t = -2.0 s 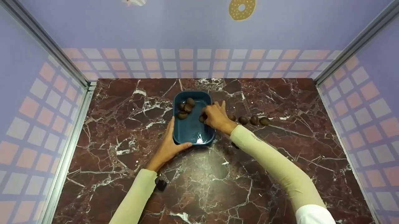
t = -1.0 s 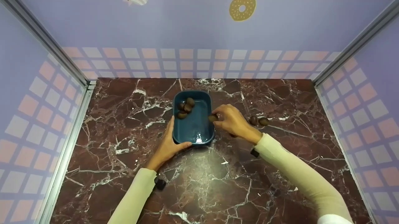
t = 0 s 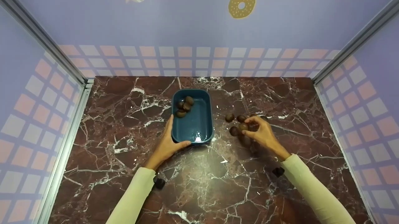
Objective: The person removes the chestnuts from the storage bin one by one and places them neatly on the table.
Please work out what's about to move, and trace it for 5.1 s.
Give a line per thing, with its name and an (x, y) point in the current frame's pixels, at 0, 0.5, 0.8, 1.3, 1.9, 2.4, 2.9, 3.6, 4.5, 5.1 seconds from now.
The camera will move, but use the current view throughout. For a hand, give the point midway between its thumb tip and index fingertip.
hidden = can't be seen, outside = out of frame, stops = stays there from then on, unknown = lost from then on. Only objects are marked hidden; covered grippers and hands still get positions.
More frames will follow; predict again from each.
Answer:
brown chestnut: (186, 107) (186, 107) (186, 107) (186, 107) (186, 107) (186, 107) (186, 107) (187, 107) (201, 107) (224, 107)
right hand: (242, 125) (245, 130) (244, 129) (244, 125) (234, 108) (212, 105) (194, 106) (184, 106) (196, 106) (220, 106)

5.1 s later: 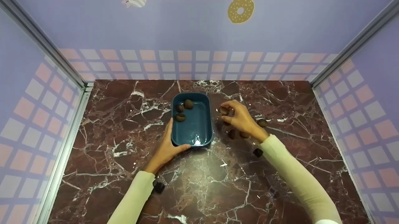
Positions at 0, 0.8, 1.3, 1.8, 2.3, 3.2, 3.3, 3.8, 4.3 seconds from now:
brown chestnut: (224, 111) (249, 130) (255, 134) stops
right hand: (219, 110) (247, 128) (252, 132) (252, 128) (236, 118) (206, 112) (203, 112) (190, 112) (182, 113)

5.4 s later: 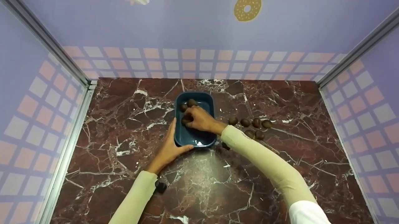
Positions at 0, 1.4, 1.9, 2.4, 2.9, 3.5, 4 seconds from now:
brown chestnut: (186, 121) (240, 121) (249, 135) (241, 147) stops
right hand: (183, 118) (238, 118) (247, 133) (239, 144) (239, 143) (229, 115) (207, 108)

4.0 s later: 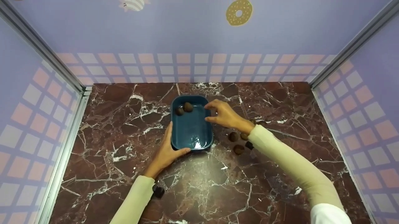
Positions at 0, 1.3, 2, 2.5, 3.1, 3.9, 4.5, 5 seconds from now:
brown chestnut: (188, 107) (189, 107) (187, 109) (189, 115) (199, 121) (217, 133) (242, 142) (251, 146)
right hand: (203, 111) (185, 107) (185, 108) (187, 113) (196, 120) (215, 131) (239, 140) (248, 144)

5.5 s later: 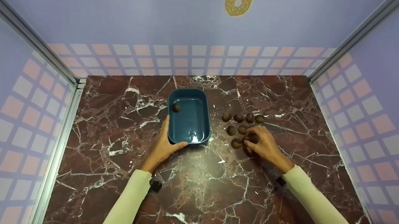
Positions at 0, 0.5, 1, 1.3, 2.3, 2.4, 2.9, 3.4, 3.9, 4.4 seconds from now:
brown chestnut: (176, 108) (176, 108) (176, 108) (176, 108) (176, 108) (176, 108) (176, 107) (180, 107) (194, 107) (212, 116)
right hand: (243, 135) (227, 120) (208, 112) (197, 110) (180, 106) (178, 105) (173, 106) (176, 105) (189, 105) (208, 114)

